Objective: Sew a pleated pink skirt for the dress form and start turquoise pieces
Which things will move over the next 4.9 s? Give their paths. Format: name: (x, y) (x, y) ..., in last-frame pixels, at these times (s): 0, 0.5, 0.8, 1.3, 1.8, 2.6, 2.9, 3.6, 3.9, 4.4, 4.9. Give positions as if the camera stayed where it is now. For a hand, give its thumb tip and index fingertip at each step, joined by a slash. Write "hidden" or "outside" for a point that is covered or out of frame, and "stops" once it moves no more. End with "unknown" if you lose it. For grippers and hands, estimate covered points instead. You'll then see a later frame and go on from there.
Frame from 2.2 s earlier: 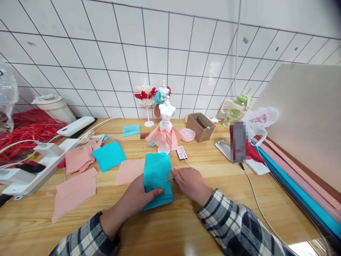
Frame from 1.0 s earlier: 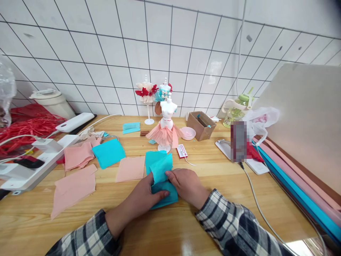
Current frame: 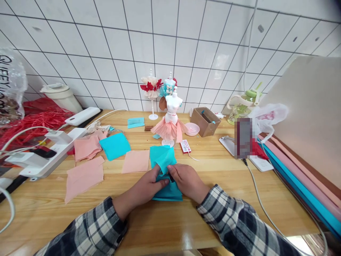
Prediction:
left hand: (168, 180)/(170, 170) (169, 178)/(170, 165) (168, 178)/(170, 163) (170, 179)/(171, 167) (169, 180)/(170, 171) (170, 184)/(173, 174) (170, 185)/(175, 175) (169, 182)/(171, 169) (169, 182)/(170, 169) (169, 183)/(171, 168) (169, 183)/(173, 169)

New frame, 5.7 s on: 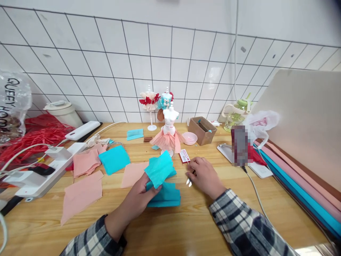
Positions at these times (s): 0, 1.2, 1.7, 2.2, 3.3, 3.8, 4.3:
turquoise crepe paper sheet: (160, 171) (130, 166) (150, 151) (169, 182) (170, 157) (181, 160) (188, 178)
turquoise crepe paper strip: (165, 196) (221, 211) (185, 226) hidden hidden hidden hidden
small black thread snips: (190, 178) (195, 169) stops
left hand: (162, 183)/(164, 168) (124, 162)/(129, 154) (149, 139)/(153, 131) (165, 162)/(160, 130) (173, 160)/(167, 161) (176, 169)/(170, 180) (181, 196)/(177, 198)
right hand: (189, 170)/(189, 170) (274, 214)/(239, 215) (190, 197)/(180, 210) (170, 171)/(160, 155) (185, 145)/(183, 141) (190, 140)/(183, 138) (194, 129)/(190, 130)

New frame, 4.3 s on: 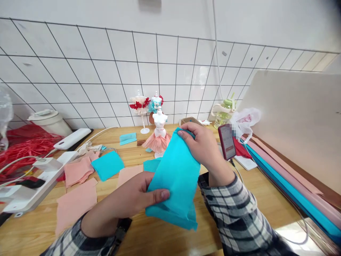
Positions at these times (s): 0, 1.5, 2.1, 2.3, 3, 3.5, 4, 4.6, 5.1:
turquoise crepe paper sheet: (176, 178) (154, 185) (154, 182) (156, 182) (154, 180) (140, 176) (139, 179) (142, 182) (148, 184)
small black thread snips: (183, 169) (183, 169) (183, 169) (183, 169) (183, 169) (187, 174) (183, 181) (178, 167) (166, 175)
left hand: (170, 194)/(168, 197) (152, 176)/(150, 177) (152, 176)/(151, 173) (154, 178)/(151, 174) (153, 177)/(151, 169) (135, 172)/(133, 165) (136, 174)/(133, 167) (139, 180)/(139, 171) (145, 180)/(146, 171)
right hand: (180, 133)/(177, 134) (159, 180)/(161, 179) (162, 176)/(161, 172) (161, 177)/(163, 176) (166, 170)/(165, 174) (191, 165)/(192, 166) (194, 177)/(191, 178) (179, 169)/(172, 165) (171, 173)/(176, 187)

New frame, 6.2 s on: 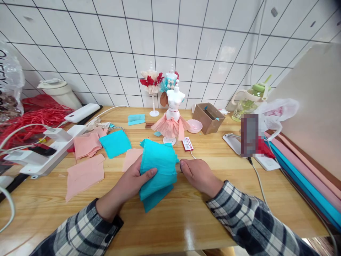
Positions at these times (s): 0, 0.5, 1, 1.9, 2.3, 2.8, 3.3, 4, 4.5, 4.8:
small black thread snips: (180, 164) (178, 168) (178, 169) (177, 170) (176, 170) (175, 170) (175, 172) (176, 176) (177, 180) (172, 174)
left hand: (157, 168)/(157, 154) (158, 169)/(156, 152) (159, 169)/(156, 151) (161, 176)/(151, 147) (161, 175)/(148, 145) (162, 177)/(150, 146) (164, 178)/(152, 147) (161, 167)/(155, 152) (159, 172)/(161, 168) (161, 174)/(164, 166)
right hand: (181, 162)/(184, 172) (179, 165)/(182, 175) (176, 166)/(181, 175) (176, 166)/(180, 179) (177, 166)/(179, 177) (177, 166)/(180, 178) (176, 166)/(178, 177) (176, 164)/(179, 172) (170, 188)/(172, 188) (175, 172)/(180, 186)

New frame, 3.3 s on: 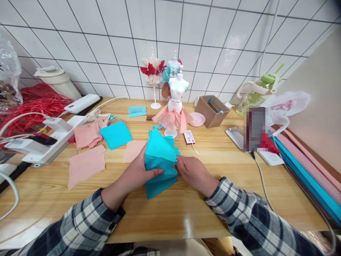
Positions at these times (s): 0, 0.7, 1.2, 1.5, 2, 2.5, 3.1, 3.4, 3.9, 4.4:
small black thread snips: (175, 164) (177, 168) (178, 172) (172, 165) stops
left hand: (164, 170)/(153, 139) (162, 159)/(156, 144) (160, 163)/(162, 160) (161, 166)/(165, 158) (158, 163)/(160, 158) (158, 160)/(157, 153) (159, 161)/(155, 148) (159, 161)/(155, 147) (158, 159)/(154, 144) (163, 164)/(158, 145)
right hand: (177, 159)/(178, 169) (177, 156)/(180, 165) (170, 180)/(173, 180) (176, 163)/(181, 178) (176, 160)/(177, 175) stops

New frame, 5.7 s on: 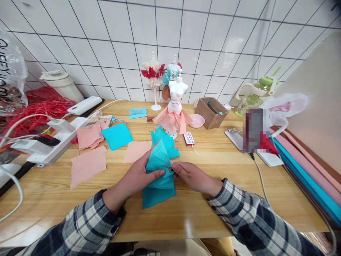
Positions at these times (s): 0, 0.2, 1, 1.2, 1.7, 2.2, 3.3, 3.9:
turquoise crepe paper sheet: (160, 167) (160, 166) (161, 169) (163, 170) (164, 169) (164, 167) (166, 171) (166, 173)
left hand: (166, 171)/(160, 146) (164, 168)/(160, 145) (165, 172)/(161, 145) (166, 173)/(161, 145) (161, 166)/(160, 144) (160, 165)/(160, 142) (165, 170)/(168, 150) (165, 171)/(169, 150)

